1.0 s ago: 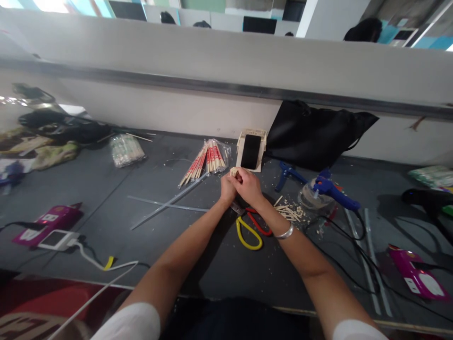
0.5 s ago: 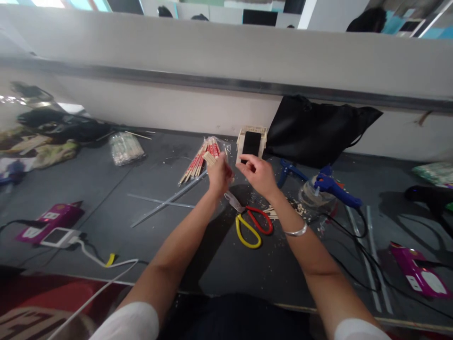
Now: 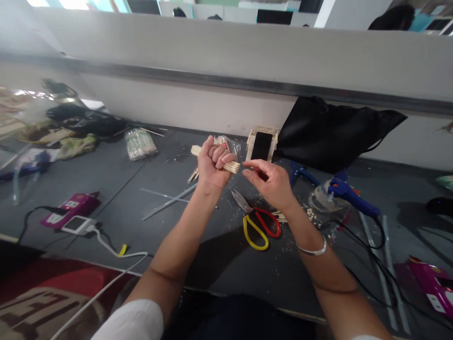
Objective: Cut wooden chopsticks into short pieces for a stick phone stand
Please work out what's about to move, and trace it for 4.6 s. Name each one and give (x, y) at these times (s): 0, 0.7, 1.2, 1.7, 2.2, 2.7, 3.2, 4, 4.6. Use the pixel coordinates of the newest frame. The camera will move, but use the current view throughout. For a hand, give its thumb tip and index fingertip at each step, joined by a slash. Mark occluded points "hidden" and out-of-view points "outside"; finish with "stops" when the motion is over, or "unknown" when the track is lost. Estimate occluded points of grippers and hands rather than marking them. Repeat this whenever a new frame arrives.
bundle of bare wooden chopsticks: (215, 160) (223, 162) (214, 162) (214, 166) (218, 169) (245, 175) (254, 182) (246, 172) (219, 169)
left hand: (211, 134)/(206, 159) (212, 134)/(211, 161) (218, 146)/(219, 164) (225, 155)/(223, 168) (227, 158)/(225, 173) (267, 164)/(251, 178) (277, 181)/(263, 185) (254, 172)/(254, 176) (227, 160)/(224, 170)
right hand: (242, 171)/(240, 167) (235, 175)/(242, 174) (277, 154)/(277, 154) (279, 155)/(278, 160) (276, 159)/(274, 164) (260, 163)/(258, 156) (250, 172)/(248, 171) (240, 167)/(241, 167) (236, 177)/(235, 171)

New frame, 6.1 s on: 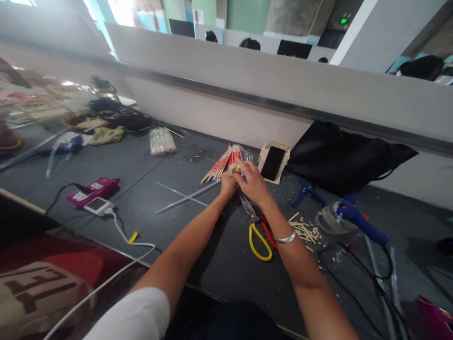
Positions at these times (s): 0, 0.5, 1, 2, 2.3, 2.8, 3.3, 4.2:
bundle of bare wooden chopsticks: (231, 173) (242, 170) (265, 188) (270, 198) (267, 202) (268, 207) (262, 193) (265, 196)
scissors with red and yellow handles: (258, 229) (258, 229) (258, 236) (325, 203) (308, 212) (308, 216) (342, 206) (299, 208)
left hand: (241, 173)/(240, 175) (254, 168)/(246, 175) (299, 196)/(265, 200) (288, 218)/(269, 212) (282, 220)/(269, 212) (279, 224)/(269, 220) (268, 204)/(256, 199) (285, 187)/(282, 186)
right hand: (236, 175)/(230, 160) (256, 193)/(253, 189) (259, 239)/(252, 224) (311, 205)/(312, 186) (301, 214)/(296, 199) (308, 218)/(295, 204) (334, 207)/(328, 191) (300, 212)/(290, 192)

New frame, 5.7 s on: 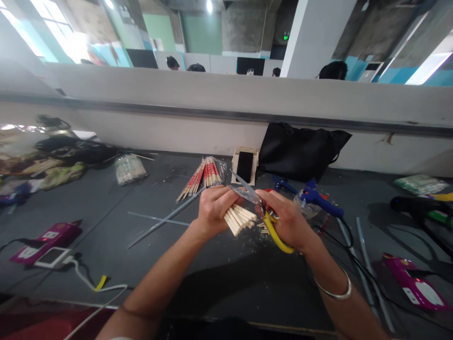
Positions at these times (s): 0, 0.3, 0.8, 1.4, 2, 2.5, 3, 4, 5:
bundle of bare wooden chopsticks: (234, 214) (235, 214) (225, 209) (225, 211) (222, 212) (218, 203) (216, 205) (208, 192) (214, 190)
scissors with red and yellow handles: (265, 208) (262, 205) (266, 204) (265, 207) (263, 208) (268, 203) (266, 209) (274, 195) (260, 201)
left hand: (247, 195)/(245, 200) (249, 196)/(247, 196) (246, 191)/(240, 199) (244, 196)/(244, 197) (243, 195)/(238, 203) (243, 193)/(241, 197) (236, 196)/(240, 199) (240, 186)/(238, 191) (231, 187)/(220, 190)
right hand: (262, 208)/(250, 196) (261, 207)/(250, 196) (260, 204)/(253, 191) (264, 208)/(251, 193) (264, 208)/(250, 195) (261, 204)/(254, 191) (261, 209)/(251, 196) (265, 196)/(260, 186) (254, 202)/(250, 193)

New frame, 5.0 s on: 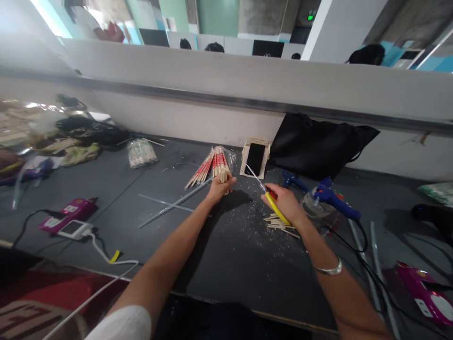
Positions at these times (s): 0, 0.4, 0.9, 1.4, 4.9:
bundle of bare wooden chopsticks: (222, 180) (222, 182) (227, 183) (231, 184) (224, 178)
scissors with red and yellow handles: (268, 195) (265, 198) (261, 196) (260, 207) (253, 225)
left hand: (240, 179)/(228, 181) (240, 177)/(229, 185) (245, 179)/(233, 189) (248, 183)/(235, 191) (234, 175)/(229, 183)
right hand: (263, 196)/(259, 186) (261, 198)/(257, 188) (260, 198)/(254, 185) (261, 207)/(258, 201) (219, 180)/(221, 173)

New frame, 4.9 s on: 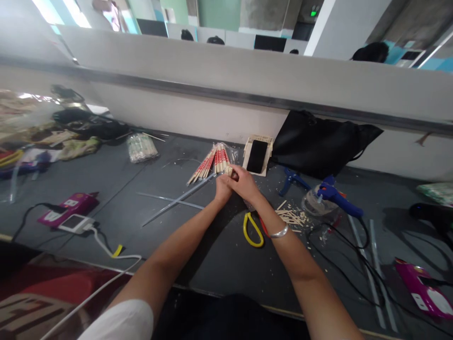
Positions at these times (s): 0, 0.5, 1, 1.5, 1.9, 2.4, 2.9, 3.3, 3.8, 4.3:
bundle of bare wooden chopsticks: (226, 175) (220, 176) (219, 179) (212, 162) (189, 154) (197, 154) (207, 163) (214, 182) (217, 182) (227, 178)
left hand: (236, 172)/(231, 180) (233, 168)/(227, 180) (230, 167)/(225, 179) (214, 134)/(207, 162) (195, 121)/(193, 156) (209, 127)/(207, 151) (223, 151)/(216, 165) (224, 175)/(222, 183) (225, 176)/(223, 185) (249, 176)/(236, 183)
right hand: (222, 176)/(223, 170) (250, 153)/(246, 155) (251, 153)/(246, 159) (240, 165)/(238, 152) (219, 182)/(225, 171) (227, 202)/(219, 198) (243, 186)/(237, 182) (245, 188)/(237, 182) (245, 189)/(237, 181) (239, 177)/(237, 158)

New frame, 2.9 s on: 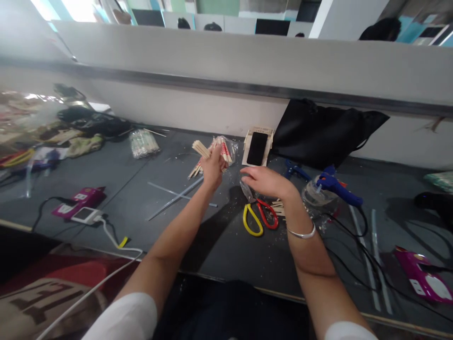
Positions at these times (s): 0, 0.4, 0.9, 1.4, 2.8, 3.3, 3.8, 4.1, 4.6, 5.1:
bundle of bare wooden chopsticks: (207, 156) (215, 175) (218, 175) (226, 170) (263, 168) (268, 170) (249, 160) (250, 160) (253, 159) (246, 156)
left hand: (222, 144)/(216, 158) (224, 168)/(222, 176) (225, 169)/(224, 178) (249, 167)/(236, 175) (275, 183)/(270, 174) (276, 180)/(279, 169) (251, 163)/(253, 167) (251, 163)/(254, 168) (252, 163)/(253, 169) (251, 160)/(249, 167)
right hand: (243, 178)/(237, 175) (244, 179)/(236, 174) (244, 180)/(237, 173) (237, 169)/(236, 150) (248, 162)/(246, 173) (252, 167)/(263, 180) (242, 153)/(243, 147) (244, 149)/(243, 157) (248, 148)/(243, 155) (245, 148)/(246, 147)

